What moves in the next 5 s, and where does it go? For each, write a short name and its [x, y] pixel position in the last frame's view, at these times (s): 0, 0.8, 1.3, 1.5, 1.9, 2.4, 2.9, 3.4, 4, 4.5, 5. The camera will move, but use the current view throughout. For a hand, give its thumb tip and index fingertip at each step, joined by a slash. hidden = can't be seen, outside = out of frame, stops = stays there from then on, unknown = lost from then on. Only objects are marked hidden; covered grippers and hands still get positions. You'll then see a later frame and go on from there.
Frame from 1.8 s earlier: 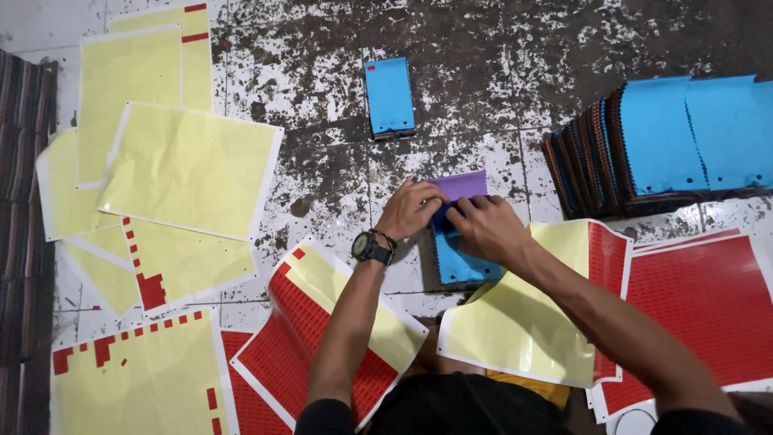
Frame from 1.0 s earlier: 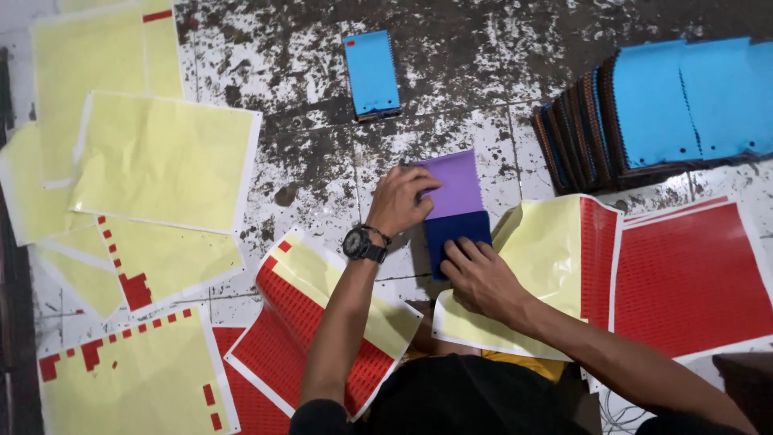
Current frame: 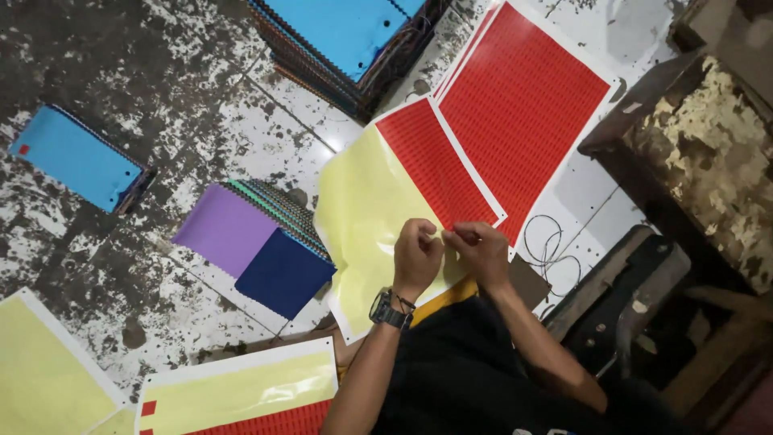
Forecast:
small red sticker: hidden hidden hidden hidden hidden hidden [429, 229] [419, 217] [412, 211] [411, 213] [405, 213]
small red sticker: hidden hidden hidden hidden hidden [436, 229] [423, 216] [411, 202] [403, 199] [403, 203] [393, 201]
small red sticker: hidden [452, 233] [445, 225] [437, 221] [430, 212] [420, 200] [422, 205] [404, 198] [398, 196] [400, 199] [381, 200]
left hand: [435, 242]/[432, 231] [455, 242]/[445, 229] [445, 232]/[438, 229] [447, 238]/[434, 219] [440, 233]/[428, 216] [432, 232]/[414, 205] [430, 233]/[417, 208] [428, 226]/[407, 205] [422, 221]/[399, 203] [415, 221]/[399, 207] [397, 220]/[381, 203]
right hand: [442, 235]/[454, 225] [451, 247]/[459, 233] [441, 233]/[452, 223] [443, 239]/[453, 226] [442, 228]/[449, 222] [445, 226]/[448, 214] [439, 223]/[444, 220] [436, 218]/[444, 209] [438, 219]/[446, 211] [444, 215]/[451, 213] [442, 216]/[452, 206]

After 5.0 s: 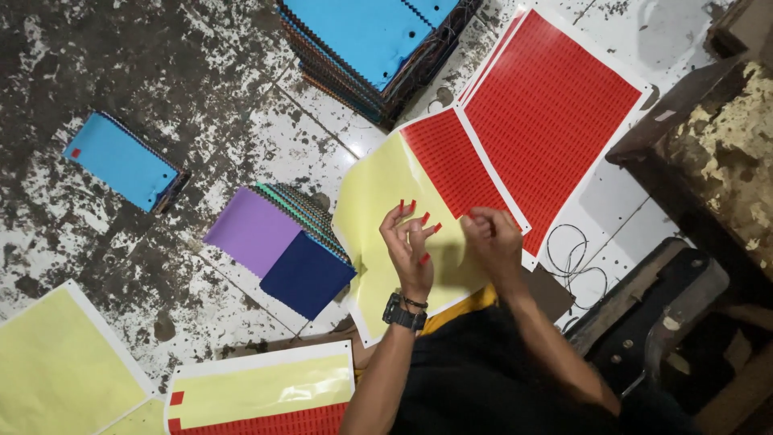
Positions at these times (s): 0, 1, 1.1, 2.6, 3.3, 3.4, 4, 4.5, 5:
small red sticker: [437, 227] [445, 231] [445, 232] [411, 208] [250, 270] [246, 276] [225, 237] [223, 235] [214, 243]
small red sticker: [425, 217] [434, 222] [432, 219] [402, 199] hidden hidden hidden hidden hidden
small red sticker: [413, 205] [423, 209] [420, 206] [387, 193] hidden hidden hidden hidden hidden
small red sticker: [401, 204] [416, 206] [411, 205] [374, 192] [215, 252] [208, 262] hidden hidden hidden
small red sticker: [424, 259] [426, 259] [422, 258] [403, 236] [243, 318] [240, 319] hidden hidden hidden
small red sticker: hidden hidden hidden [410, 249] [251, 334] [248, 336] [263, 306] [258, 303] [252, 299]
small red sticker: hidden hidden hidden hidden [252, 347] [250, 346] [265, 312] [259, 308] [251, 304]
left hand: [417, 224]/[401, 207] [421, 225]/[415, 210] [413, 223]/[410, 208] [384, 208]/[373, 196] [205, 281]/[247, 267] [198, 289]/[242, 272] [230, 279]/[225, 270] [228, 260]/[223, 242] [219, 280]/[191, 255]
right hand: [462, 222]/[472, 213] [466, 217]/[471, 217] [462, 233]/[469, 231] [412, 258]/[417, 255] [271, 262]/[261, 260] [267, 267]/[260, 264] [233, 235]/[233, 234] [240, 234]/[244, 228] [223, 236]/[223, 235]

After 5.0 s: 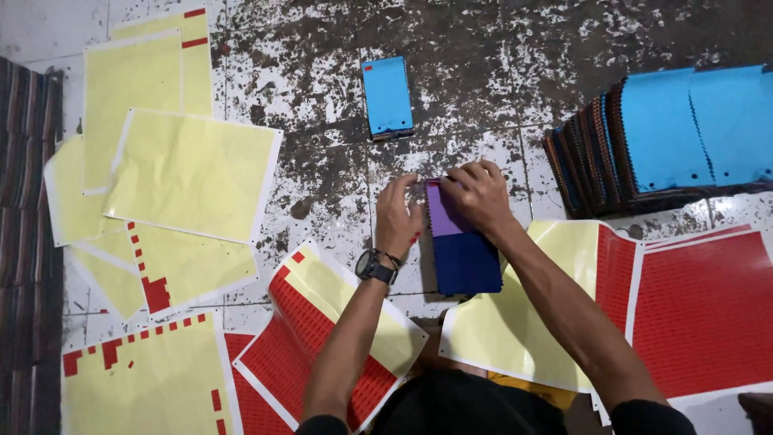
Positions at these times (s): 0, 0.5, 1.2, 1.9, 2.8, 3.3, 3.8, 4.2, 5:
small red sticker: hidden hidden hidden [418, 189] [438, 186] hidden hidden hidden hidden
small red sticker: [414, 238] [416, 232] [411, 231] [405, 229] hidden hidden [403, 228] stops
small red sticker: [413, 240] [411, 237] [406, 236] [401, 235] [411, 240] [405, 237] stops
left hand: [408, 207]/[415, 177] [416, 201]/[428, 178] [419, 198]/[431, 188] [405, 202]/[409, 184] [410, 206]/[419, 194] [426, 201]/[434, 191] [403, 199]/[408, 177] [432, 195]/[427, 174] [416, 201]/[429, 190]
right hand: [444, 183]/[444, 182] [442, 198]/[441, 195] [444, 194]/[447, 192] [454, 219]/[449, 209] [446, 193]/[447, 193] [447, 183]/[448, 175] [445, 199]/[450, 200] [447, 203]/[444, 201] [443, 189]/[447, 191]

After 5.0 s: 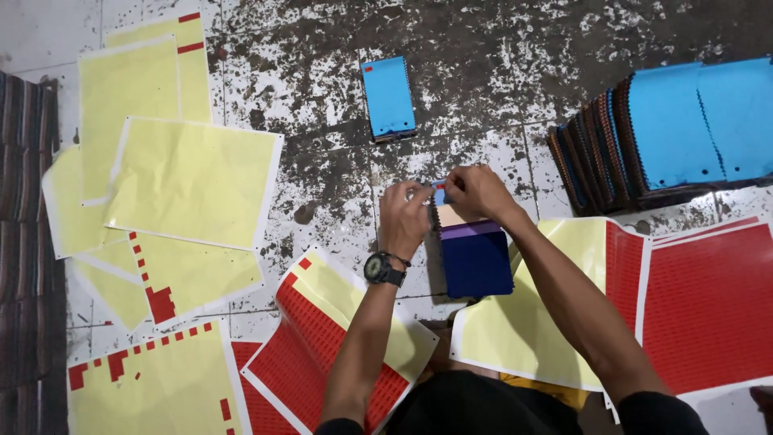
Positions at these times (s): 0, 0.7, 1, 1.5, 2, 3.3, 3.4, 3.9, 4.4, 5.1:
small red sticker: [411, 230] [413, 229] [424, 225] [436, 222] hidden [413, 229] [410, 226] [440, 218] [443, 193] [439, 186]
small red sticker: [407, 236] [409, 235] [419, 232] [432, 228] hidden [411, 235] [408, 232] [434, 226] [415, 218] [412, 226]
left hand: [418, 202]/[431, 191] [413, 203]/[421, 186] [430, 183]/[430, 180] [448, 179]/[437, 179] [415, 171]/[415, 168] [409, 197]/[416, 187] [407, 197]/[416, 186] [441, 178]/[440, 178] [402, 179]/[401, 169] [420, 196]/[428, 190]
right hand: [445, 189]/[449, 190] [454, 193]/[456, 191] [449, 215]/[447, 210] [444, 212]/[440, 211] [451, 206]/[447, 209] [458, 188]/[460, 190] [462, 209]/[464, 207] [450, 217]/[447, 217] [457, 203]/[452, 204] [449, 195]/[453, 194]

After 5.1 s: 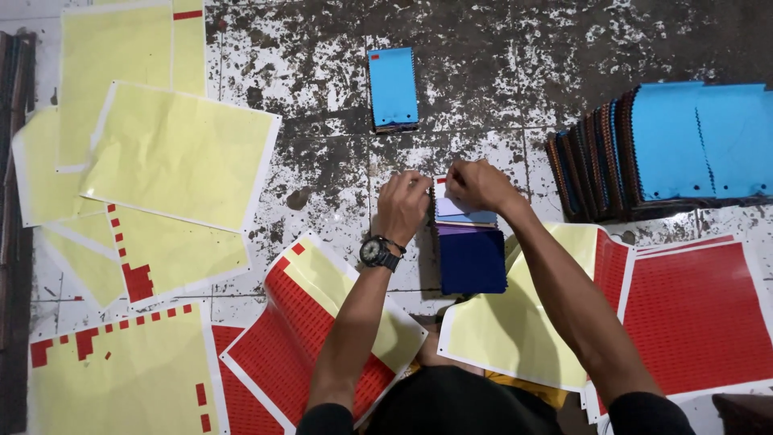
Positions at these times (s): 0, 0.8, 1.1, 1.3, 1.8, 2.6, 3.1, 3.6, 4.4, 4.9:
small red sticker: [412, 218] [408, 229] [421, 223] [440, 214] [451, 193] hidden hidden hidden hidden hidden
left hand: [421, 188]/[430, 183] [409, 190]/[420, 180] [440, 176]/[442, 168] [446, 164]/[450, 163] [413, 163]/[416, 149] [440, 187]/[431, 171] [424, 181]/[420, 168] [449, 207]/[453, 201] [448, 181]/[451, 181] [454, 201]/[455, 190]
right hand: [450, 189]/[454, 189] [460, 187]/[464, 188] [460, 215]/[455, 210] [459, 214]/[455, 214] [460, 198]/[455, 197] [449, 191]/[448, 188] [465, 183]/[463, 187] [464, 233]/[463, 222] [470, 194]/[468, 186] [486, 286]/[484, 268]

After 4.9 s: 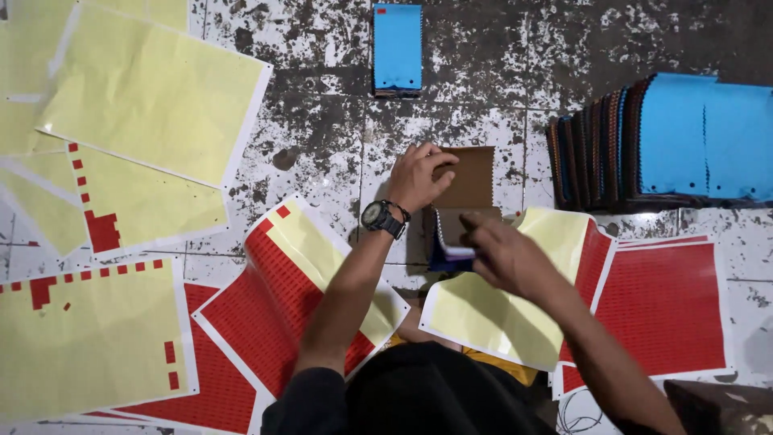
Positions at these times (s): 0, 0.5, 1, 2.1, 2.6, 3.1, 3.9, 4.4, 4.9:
small red sticker: hidden hidden hidden [566, 297] [568, 286] [563, 272] [571, 268] [573, 260] [570, 252]
left hand: [450, 174]/[452, 163] [448, 172]/[456, 161] [566, 293]/[583, 289] [570, 300]/[565, 297] [564, 292]/[561, 285] [562, 291]/[558, 271] [570, 295]/[566, 269] [570, 288]/[566, 260] [569, 284]/[564, 253]
right hand: [474, 263]/[475, 245] [446, 271]/[456, 249] [578, 294]/[577, 292] [563, 302]/[575, 299] [560, 295]/[565, 299] [556, 292]/[567, 294] [551, 293]/[564, 289] [561, 288]/[563, 290] [566, 281]/[571, 280]

